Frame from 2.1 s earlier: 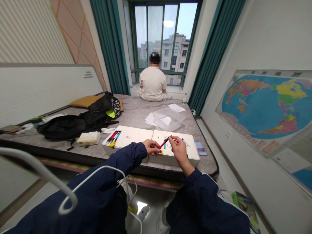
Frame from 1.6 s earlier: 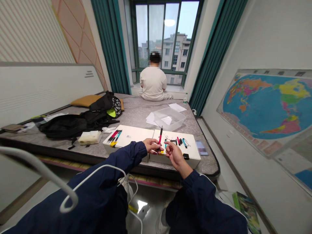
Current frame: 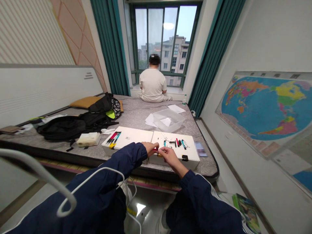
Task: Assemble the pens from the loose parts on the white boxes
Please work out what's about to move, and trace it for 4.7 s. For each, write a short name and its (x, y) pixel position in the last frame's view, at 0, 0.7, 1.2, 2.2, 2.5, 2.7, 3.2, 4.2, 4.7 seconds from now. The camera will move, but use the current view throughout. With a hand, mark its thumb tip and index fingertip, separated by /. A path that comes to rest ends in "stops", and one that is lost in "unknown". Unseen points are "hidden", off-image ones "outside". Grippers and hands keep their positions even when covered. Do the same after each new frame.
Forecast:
red pen barrel: (157, 150) (157, 150) (157, 147) (157, 149) (156, 148) (156, 148) (155, 149) (146, 142) (147, 142)
left hand: (158, 152)/(157, 150) (158, 152)/(157, 149) (158, 150)/(157, 147) (157, 149)/(155, 151) (157, 148)/(157, 148) (157, 149)/(156, 149) (157, 152)/(157, 149) (151, 142)/(151, 141) (154, 147)/(152, 143)
right hand: (159, 150)/(159, 153) (159, 150)/(159, 152) (159, 148)/(159, 149) (159, 149)/(159, 149) (161, 149)/(161, 148) (160, 149)/(161, 149) (159, 151)/(158, 152) (166, 146)/(165, 147) (161, 146)/(163, 144)

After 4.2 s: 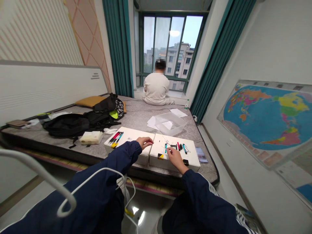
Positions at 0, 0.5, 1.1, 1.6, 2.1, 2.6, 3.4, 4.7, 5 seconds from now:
red pen barrel: (148, 144) (149, 144) (150, 150) (152, 149) (151, 147) (152, 145) (151, 146) stops
thin pen refill: hidden hidden hidden hidden hidden hidden (165, 140) (157, 148) hidden
left hand: (153, 144)/(152, 143) (156, 149)/(154, 146) (154, 152)/(154, 150) (155, 150)/(155, 149) (155, 148)/(156, 144) (155, 146)/(155, 136) (155, 145)/(156, 141) (152, 150)/(152, 144) (152, 153)/(153, 145)
right hand: (167, 150)/(166, 150) (162, 149)/(164, 147) (178, 143)/(178, 142) (173, 143)/(172, 142) (166, 139)/(166, 140) (156, 143)/(156, 143) (169, 138)/(169, 140) (163, 149)/(163, 149) (165, 151)/(165, 151)

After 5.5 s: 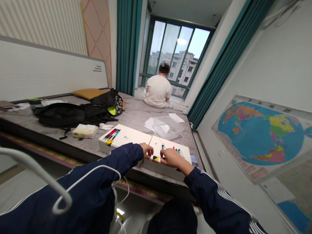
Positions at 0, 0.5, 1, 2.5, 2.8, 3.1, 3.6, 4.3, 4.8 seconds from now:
red pen barrel: (149, 153) (149, 154) (153, 151) (153, 152) (153, 152) (154, 153) (154, 153) (152, 149) (155, 158)
black pen grip section: hidden (159, 158) (158, 151) (158, 153) (158, 153) (158, 153) (158, 155) (156, 148) (159, 158)
left hand: (150, 160)/(152, 156) (150, 161)/(152, 157) (156, 153)/(156, 153) (155, 154)/(156, 152) (155, 155)/(156, 152) (155, 155)/(156, 153) (155, 157)/(157, 153) (153, 152)/(155, 151) (156, 163)/(157, 160)
right hand: (163, 159)/(163, 157) (160, 160)/(160, 158) (159, 149)/(159, 150) (162, 151)/(161, 159) (162, 153)/(161, 157) (161, 154)/(161, 155) (161, 155)/(162, 163) (166, 156)/(163, 156) (163, 157)/(159, 157)

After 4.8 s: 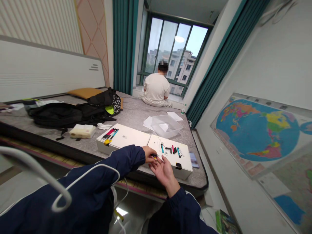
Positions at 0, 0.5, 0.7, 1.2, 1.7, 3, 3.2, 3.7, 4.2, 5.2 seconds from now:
red pen barrel: (153, 157) (149, 161) (148, 152) (148, 146) (156, 143) (159, 148) (160, 149) (160, 150) (161, 151) (157, 158)
black pen grip section: (157, 157) (153, 163) (153, 150) (150, 143) (149, 134) (152, 142) (154, 142) (154, 143) (155, 144) (136, 140)
left hand: (155, 162)/(155, 159) (149, 166)/(149, 163) (152, 158)/(153, 156) (152, 152)/(150, 151) (152, 132)/(153, 139) (157, 149)/(153, 147) (158, 152)/(155, 147) (157, 152)/(154, 149) (159, 154)/(156, 151) (147, 161)/(147, 159)
right hand: (161, 156)/(157, 156) (154, 158)/(151, 159) (150, 159)/(148, 159) (152, 151)/(150, 148) (156, 157)/(155, 156) (162, 156)/(158, 158) (164, 156)/(158, 163) (163, 157)/(159, 163) (164, 158)/(158, 163) (164, 158)/(161, 162)

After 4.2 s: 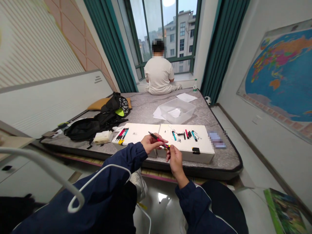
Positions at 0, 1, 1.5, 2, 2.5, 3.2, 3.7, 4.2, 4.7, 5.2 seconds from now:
red pen barrel: (160, 141) (162, 149) (132, 137) (128, 132) (130, 130) (124, 135) stops
teal pen barrel: (175, 136) (175, 136) (175, 136) (175, 136) (175, 136) (175, 136) (174, 135) (172, 133) (171, 140) (161, 139)
black pen grip section: (153, 135) (140, 135) (136, 134) (131, 129) (131, 128) (128, 130) stops
left hand: (164, 144)/(161, 141) (157, 153)/(157, 150) (132, 139)/(132, 139) (129, 136)/(128, 135) (132, 135)/(131, 135) (155, 149)/(155, 148) (162, 151)/(163, 150) (161, 141)/(165, 137) (166, 137)/(168, 138) (159, 140)/(161, 138)
right hand: (172, 146)/(168, 153) (174, 146)/(172, 150) (167, 152)/(166, 148) (163, 153)/(162, 149) (164, 153)/(163, 149) (175, 143)/(174, 143) (176, 138)/(178, 139) (174, 138)/(174, 137) (172, 140)/(171, 139) (183, 137)/(180, 135)

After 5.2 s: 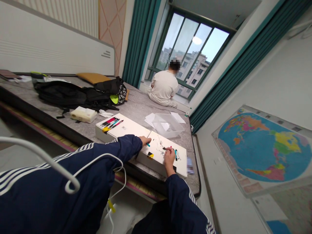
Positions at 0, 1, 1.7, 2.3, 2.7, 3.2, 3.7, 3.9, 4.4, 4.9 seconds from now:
black pen grip section: hidden (164, 149) (165, 149) (152, 145) hidden hidden hidden hidden hidden hidden
right hand: (168, 151)/(166, 148) (167, 148)/(165, 147) (167, 149)/(166, 148) (152, 148)/(152, 145) (149, 149)/(150, 146) (164, 143)/(163, 144) (161, 150)/(160, 150) (162, 149)/(160, 149) (164, 147)/(162, 146) (156, 141)/(156, 138)

